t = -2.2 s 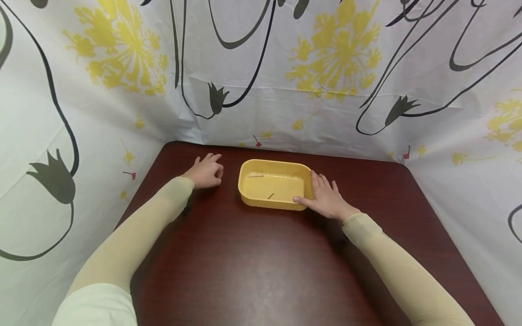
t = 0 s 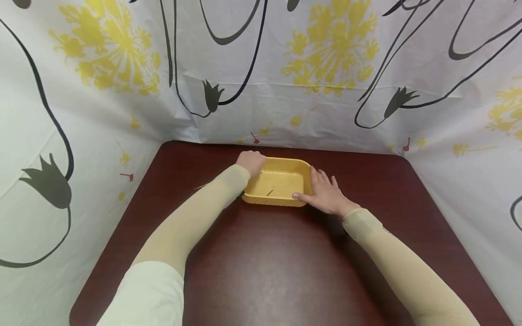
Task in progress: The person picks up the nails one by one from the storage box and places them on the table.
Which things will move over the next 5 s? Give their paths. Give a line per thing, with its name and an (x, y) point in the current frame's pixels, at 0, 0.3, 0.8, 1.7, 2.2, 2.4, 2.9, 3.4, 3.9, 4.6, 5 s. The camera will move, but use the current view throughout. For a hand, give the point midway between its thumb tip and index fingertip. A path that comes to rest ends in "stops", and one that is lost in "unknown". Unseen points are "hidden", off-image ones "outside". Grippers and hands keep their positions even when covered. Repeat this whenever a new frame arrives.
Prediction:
thin metal nail: hidden hidden hidden hidden (265, 174) (265, 174) (266, 172) (259, 164) (242, 165) (221, 166) (219, 176)
left hand: (264, 167) (264, 168) (264, 170) (264, 171) (265, 172) (267, 173) (266, 172) (261, 164) (242, 160) (222, 169) (220, 180)

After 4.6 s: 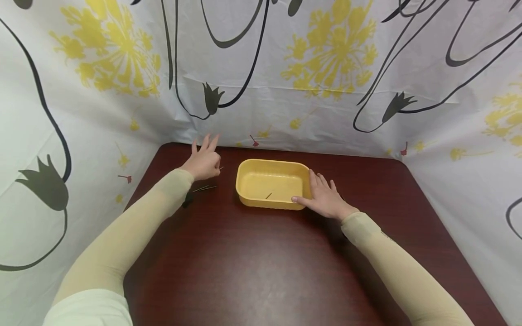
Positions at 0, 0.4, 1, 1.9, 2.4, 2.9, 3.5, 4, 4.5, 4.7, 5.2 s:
thin metal nail: (220, 168) (218, 179) (219, 185) (220, 187) (216, 188) (216, 188) (216, 188) hidden hidden hidden hidden
left hand: (221, 172) (219, 183) (220, 188) (222, 188) (225, 167) (244, 154) (263, 163) (271, 183) (269, 190) (268, 195) (269, 198)

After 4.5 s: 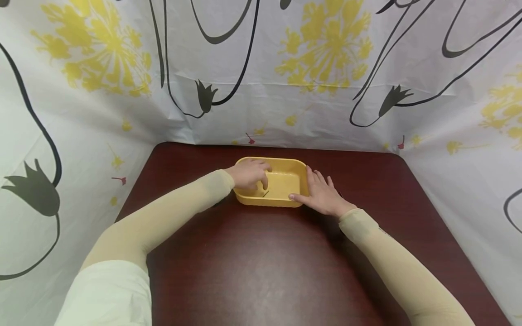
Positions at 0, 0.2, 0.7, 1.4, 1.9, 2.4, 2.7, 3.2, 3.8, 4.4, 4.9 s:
thin metal nail: (265, 194) (265, 194) (265, 194) hidden hidden (265, 191) (265, 187) (260, 179) (238, 174) (225, 181) (216, 186)
left hand: (265, 188) (265, 193) (266, 195) (269, 198) (268, 198) (269, 193) (268, 186) (261, 179) (241, 174) (229, 182) (217, 190)

